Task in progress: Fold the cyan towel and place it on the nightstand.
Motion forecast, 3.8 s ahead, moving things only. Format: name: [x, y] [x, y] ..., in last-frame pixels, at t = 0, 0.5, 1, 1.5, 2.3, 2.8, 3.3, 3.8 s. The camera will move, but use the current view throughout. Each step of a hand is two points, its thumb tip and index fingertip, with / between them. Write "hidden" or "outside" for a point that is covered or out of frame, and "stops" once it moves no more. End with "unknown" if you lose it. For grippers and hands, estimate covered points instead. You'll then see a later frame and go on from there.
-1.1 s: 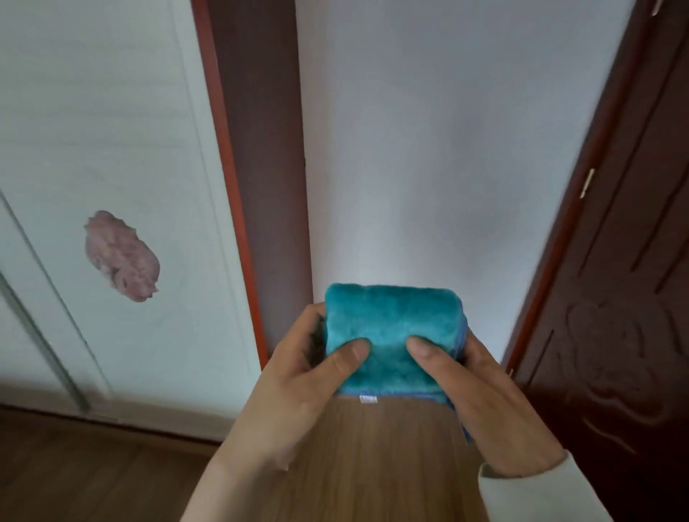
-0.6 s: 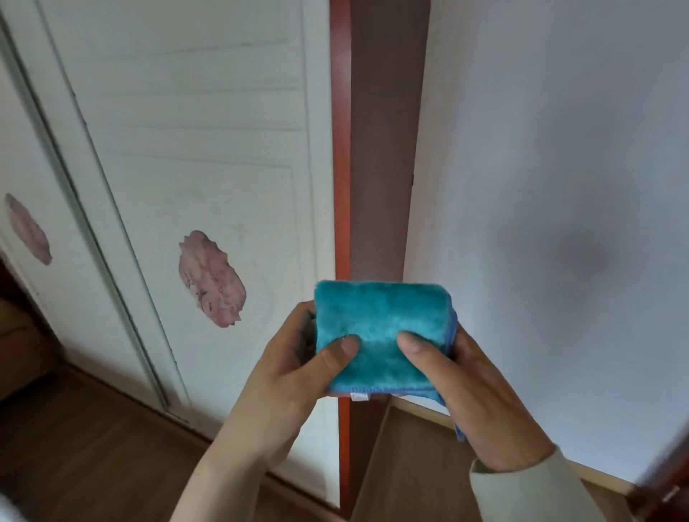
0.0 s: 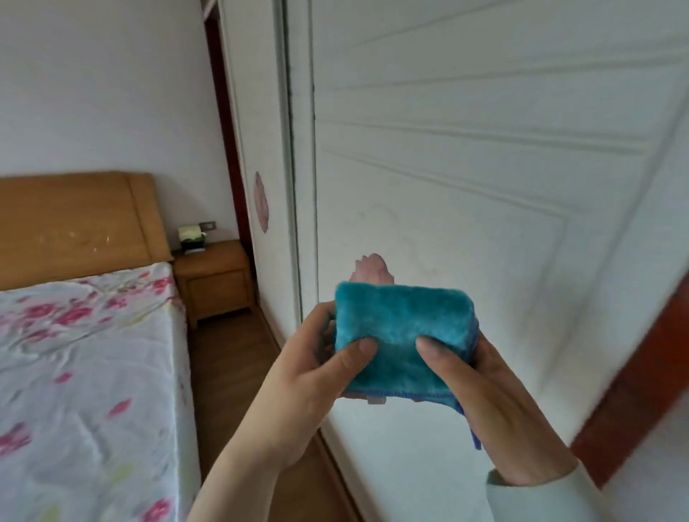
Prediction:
folded cyan towel: [405, 340] [269, 238] [220, 196] [208, 171] [188, 160] [181, 161] [181, 185] [185, 213]
left hand: [371, 343]/[376, 316] [250, 239]/[255, 231] [207, 198]/[209, 193] [200, 171]/[199, 172] [182, 160]/[181, 161] [175, 161]/[175, 163] [176, 184]/[176, 188] [179, 213]/[179, 213]
right hand: [429, 348]/[416, 323] [279, 236]/[275, 229] [226, 193]/[226, 188] [214, 167]/[212, 167] [192, 156]/[191, 157] [184, 158]/[182, 157] [184, 182]/[183, 183] [189, 210]/[188, 211]

